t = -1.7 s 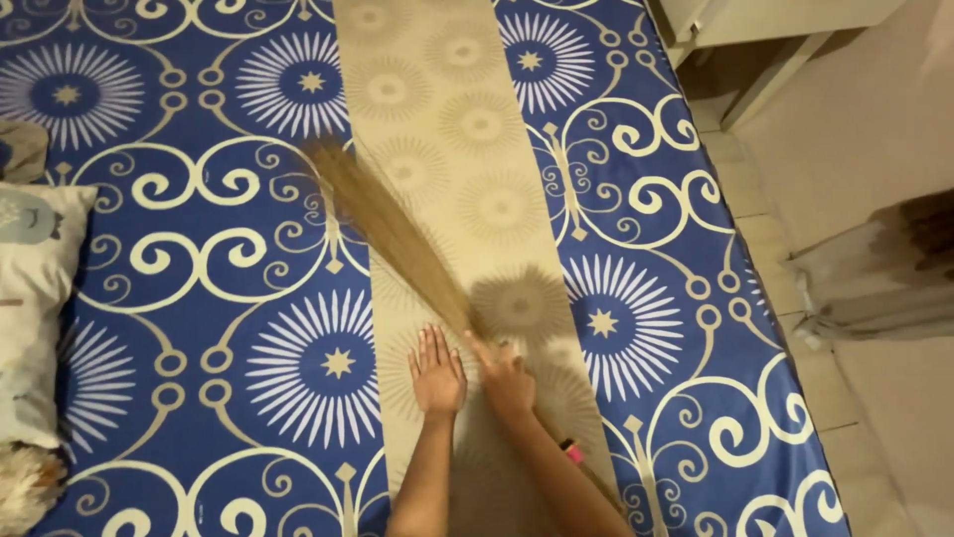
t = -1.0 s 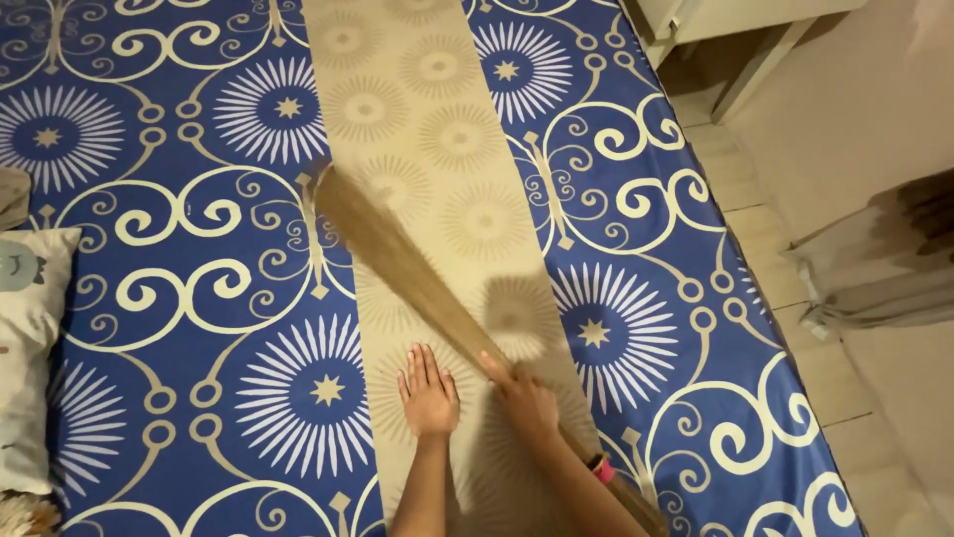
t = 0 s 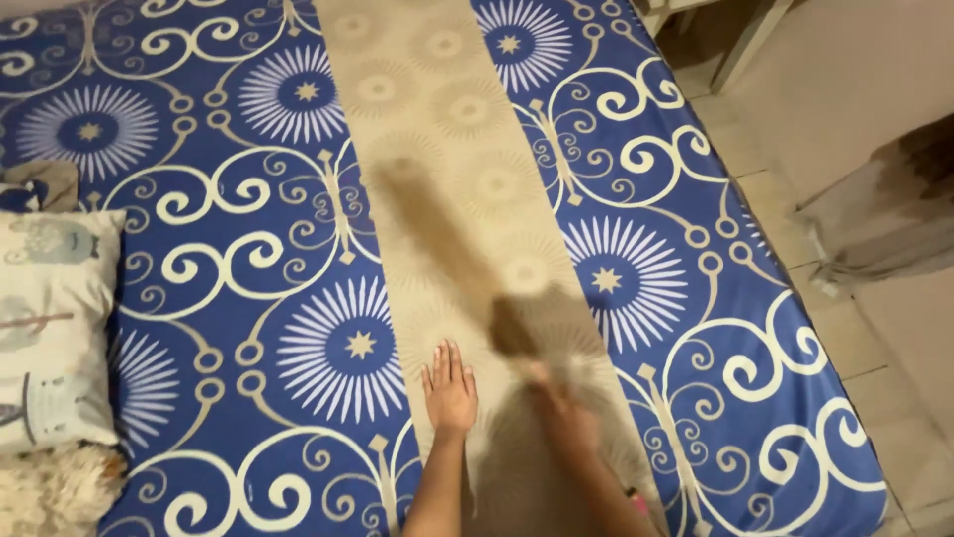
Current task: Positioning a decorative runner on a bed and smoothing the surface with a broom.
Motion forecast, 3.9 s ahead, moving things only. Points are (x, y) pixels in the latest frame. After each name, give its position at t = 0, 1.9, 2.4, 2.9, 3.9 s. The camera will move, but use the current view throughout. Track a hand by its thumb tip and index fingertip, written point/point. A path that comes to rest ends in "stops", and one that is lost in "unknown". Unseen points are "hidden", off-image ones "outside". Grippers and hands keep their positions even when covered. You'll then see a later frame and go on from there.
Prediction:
stick broom with pink band: (495, 310) (745, 370) (668, 382) (722, 351) (622, 335)
left hand: (467, 368)/(453, 342) (550, 441)/(524, 416) (632, 420)/(606, 395) (650, 381)/(622, 361) (635, 359)/(603, 350)
right hand: (541, 396)/(543, 367) (740, 434)/(756, 403) (712, 446)/(713, 426) (760, 427)/(763, 398) (673, 364)/(659, 343)

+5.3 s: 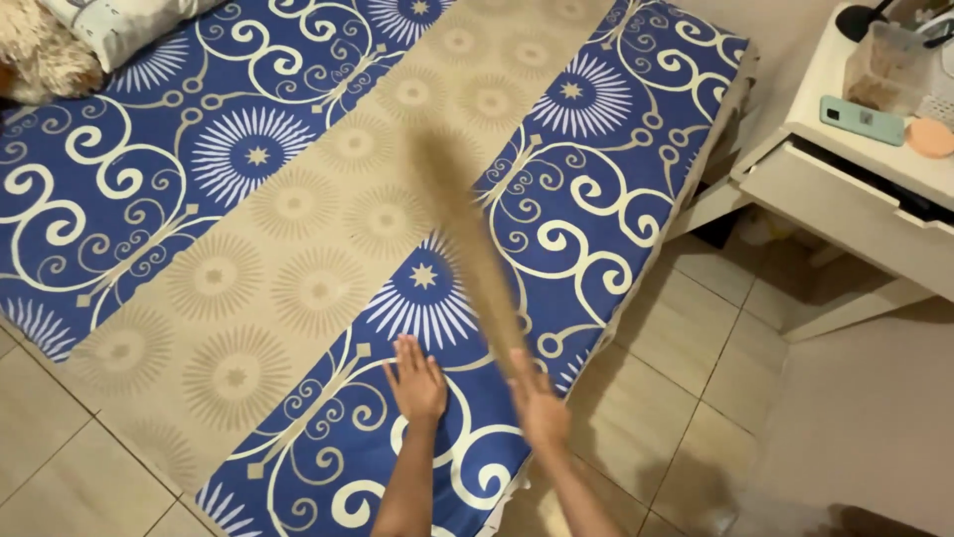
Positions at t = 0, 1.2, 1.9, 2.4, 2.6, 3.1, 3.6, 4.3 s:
stick broom with pink band: (498, 313) (518, 226) (446, 225) (488, 165) (455, 204) (521, 116) (499, 119) (429, 143)
left hand: (430, 356)/(409, 335) (445, 309)/(420, 295) (437, 276)/(410, 267) (458, 241)/(433, 234) (463, 235)/(441, 230) (457, 215)/(430, 206) (436, 200)/(409, 196) (433, 193)/(406, 189)
right hand: (514, 381)/(521, 350) (538, 270)/(539, 243) (486, 259)/(476, 229) (522, 206)/(514, 181) (494, 227)/(483, 208) (541, 159)/(540, 135) (529, 155)/(526, 136) (467, 171)/(451, 141)

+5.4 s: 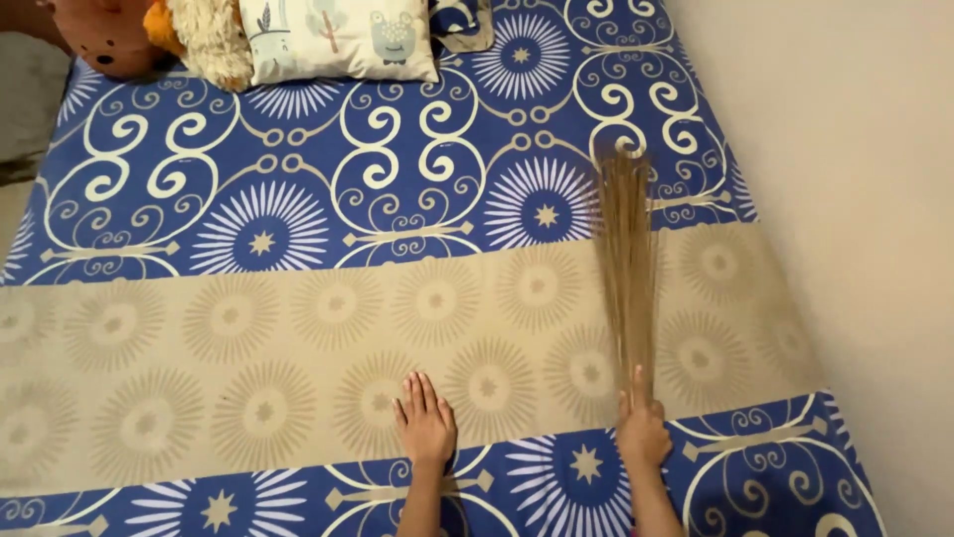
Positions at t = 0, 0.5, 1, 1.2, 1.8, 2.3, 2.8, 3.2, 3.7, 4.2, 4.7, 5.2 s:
stick broom with pink band: (634, 331) (530, 309) (644, 311) (550, 334) (728, 387) (701, 417) (594, 395) (737, 489) (718, 496) (742, 531) (669, 461) (669, 506)
left hand: (443, 398)/(423, 372) (485, 355)/(465, 329) (505, 356)/(490, 330) (533, 360)/(517, 334) (542, 386)/(528, 356) (544, 404)/(533, 372) (558, 434)/(551, 402) (558, 437)/(552, 403) (556, 440)/(550, 405) (556, 439)/(549, 404) (557, 449)/(551, 412) (560, 493)/(560, 455)
right hand: (617, 394)/(638, 367) (542, 362)/(551, 331) (630, 379)/(649, 351) (565, 393)/(572, 358) (697, 447)/(724, 424) (706, 471)/(695, 488) (585, 466)/(602, 435) (687, 527)/outside outside/(720, 535) outside (632, 532)/(668, 510) outside

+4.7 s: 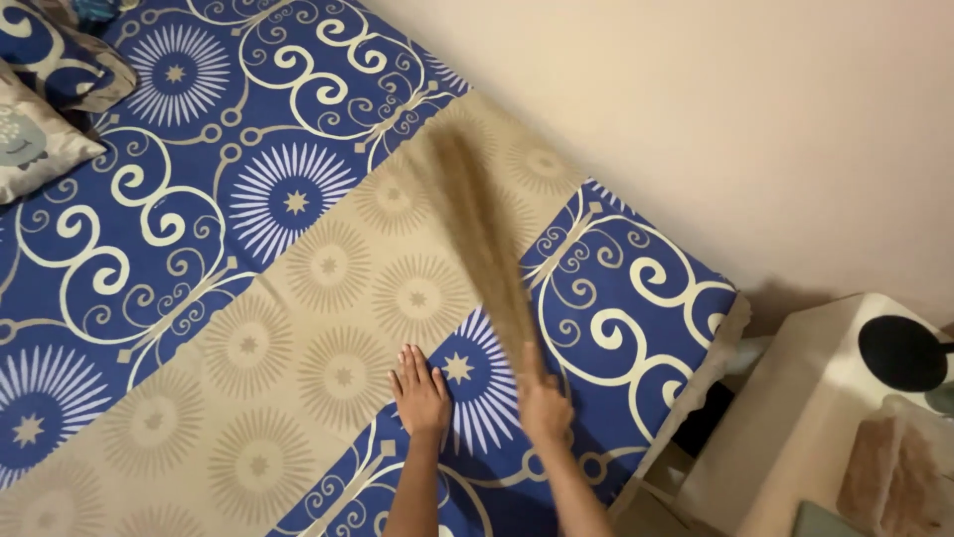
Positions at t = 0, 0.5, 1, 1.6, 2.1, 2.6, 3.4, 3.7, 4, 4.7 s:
stick broom with pink band: (511, 310) (529, 341) (651, 416) (583, 426) (413, 397) (631, 455) (599, 526) (337, 536) (441, 534) outside
left hand: (435, 369)/(413, 346) (460, 398)/(442, 371) (469, 434)/(456, 403) (466, 442)/(456, 409) (421, 454)/(413, 422) (423, 462)/(413, 428) outside/(381, 503) outside outside outside
right hand: (521, 381)/(532, 344) (534, 436)/(541, 403) (602, 482)/(621, 470) (557, 500)/(558, 507) (422, 476)/(430, 437) (577, 506)/(611, 490) outside outside outside outside

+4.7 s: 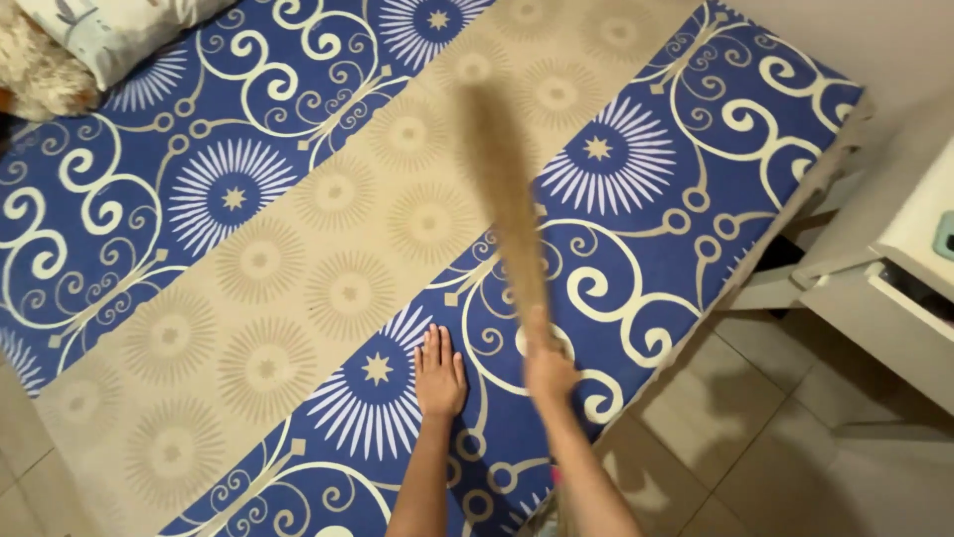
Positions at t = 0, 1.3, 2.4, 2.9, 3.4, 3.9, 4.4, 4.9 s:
stick broom with pink band: (526, 280) (482, 342) (353, 404) (357, 377) (392, 338) (265, 460) (285, 488) (348, 461)
left hand: (460, 352)/(446, 327) (447, 383)/(445, 352) (341, 441)/(319, 418) (318, 460)/(300, 438) (264, 490)/(246, 466) (255, 503)/(233, 480) outside/(235, 529) outside/(245, 531)
right hand: (528, 344)/(542, 320) (467, 403)/(486, 386) (405, 461)/(387, 434) (374, 435)/(390, 409) (379, 401)/(405, 383) (311, 524)/(294, 487) outside/(312, 524) (345, 532)/(352, 489)

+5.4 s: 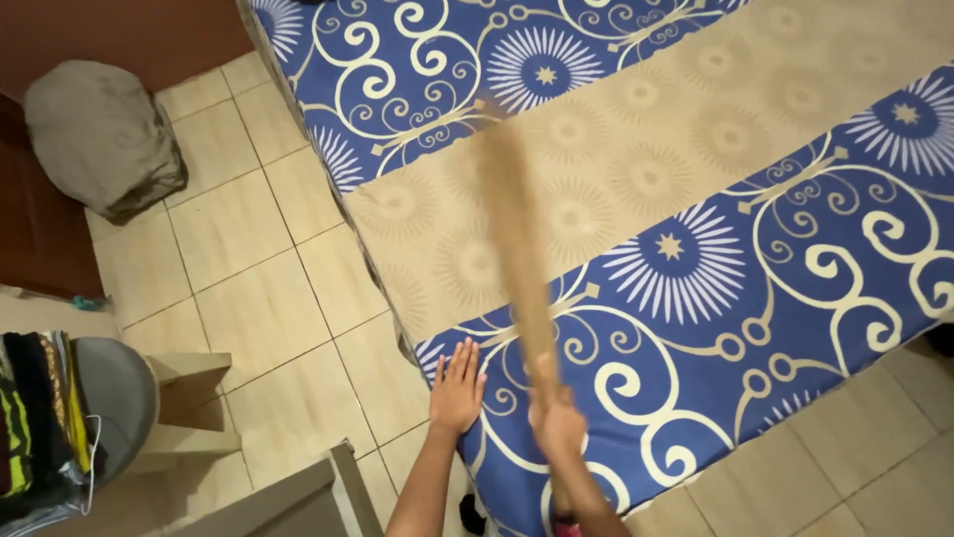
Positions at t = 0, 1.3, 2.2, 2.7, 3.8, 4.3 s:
stick broom with pink band: (532, 316) (640, 302) (660, 312) (635, 317) (625, 311) (639, 304)
left hand: (485, 376)/(477, 344) (483, 261)/(479, 234) (511, 259)/(517, 232) (517, 258)/(531, 235) (518, 250)/(534, 232) (526, 219)/(544, 201)
right hand: (536, 394)/(546, 363) (584, 344)/(618, 334) (595, 341)/(618, 345) (583, 351)/(604, 344) (554, 326)/(586, 330) (570, 319)/(606, 330)

